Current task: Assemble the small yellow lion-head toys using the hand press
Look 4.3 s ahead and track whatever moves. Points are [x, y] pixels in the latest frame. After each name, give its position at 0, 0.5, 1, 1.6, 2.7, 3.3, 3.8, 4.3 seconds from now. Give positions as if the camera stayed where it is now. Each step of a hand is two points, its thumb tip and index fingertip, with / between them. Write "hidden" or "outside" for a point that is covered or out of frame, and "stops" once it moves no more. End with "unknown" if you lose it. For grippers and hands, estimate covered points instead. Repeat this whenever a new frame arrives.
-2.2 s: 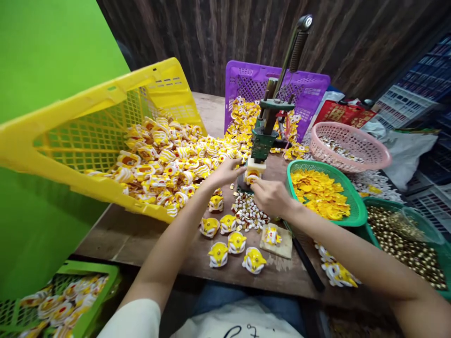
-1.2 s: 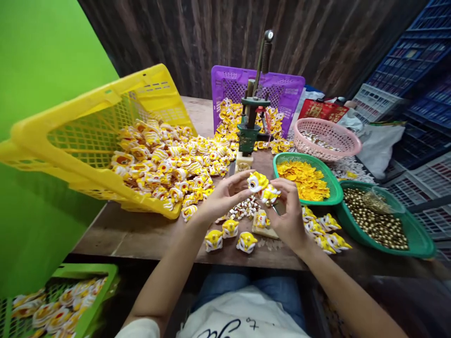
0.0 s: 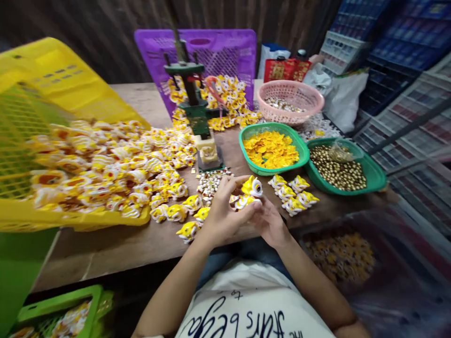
yellow lion-head toy: [252, 188] [334, 208] [322, 200] stops
yellow lion-head toy: [225, 226] [225, 226] [225, 226] [227, 195] [208, 159] stops
left hand: [259, 203]/[254, 181] [266, 216]/[269, 206] [203, 247]/[191, 218] [201, 214]/[204, 199] [207, 160]/[208, 161] [212, 165]/[208, 164] [208, 162]/[209, 165] [207, 162]/[208, 166]
right hand: [255, 207]/[247, 194] [325, 209]/[336, 208] [314, 224]/[333, 210] [220, 205]/[223, 188] [214, 163]/[210, 157] [214, 164]/[214, 162] [215, 162]/[210, 158] [231, 144]/[230, 143]

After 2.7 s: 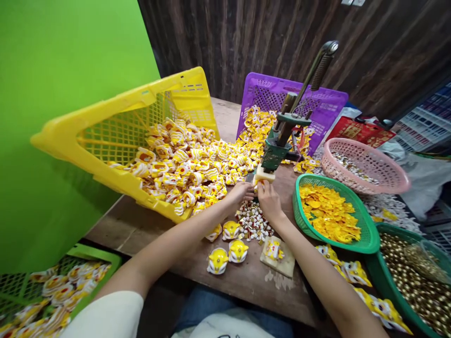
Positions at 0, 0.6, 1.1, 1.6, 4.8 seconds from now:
right hand: [261, 191]/[259, 184] [261, 192]/[261, 189] [262, 191]/[259, 184] [288, 183]/[286, 180] [317, 140]/[321, 132]

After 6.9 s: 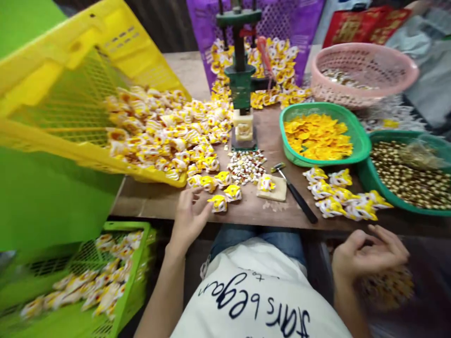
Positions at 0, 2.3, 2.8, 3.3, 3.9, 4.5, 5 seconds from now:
yellow lion-head toy: [218, 203] [241, 132] stops
left hand: [212, 203]/[205, 189] [241, 146]/[237, 150] [231, 150]/[232, 140] [239, 154]/[242, 126] [239, 154]/[241, 132] [234, 151]/[240, 135] [235, 148]/[237, 130]
right hand: [354, 229]/[372, 219] [284, 50]/[284, 50] unknown

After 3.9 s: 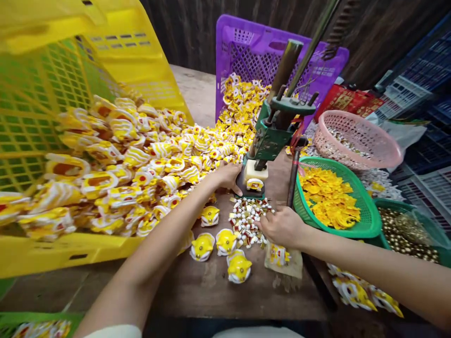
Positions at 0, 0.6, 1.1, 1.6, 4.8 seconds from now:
left hand: [241, 197]/[245, 170] [237, 192]/[244, 173] [238, 190]/[242, 168] [258, 183]/[247, 172] [349, 273]/[351, 263]

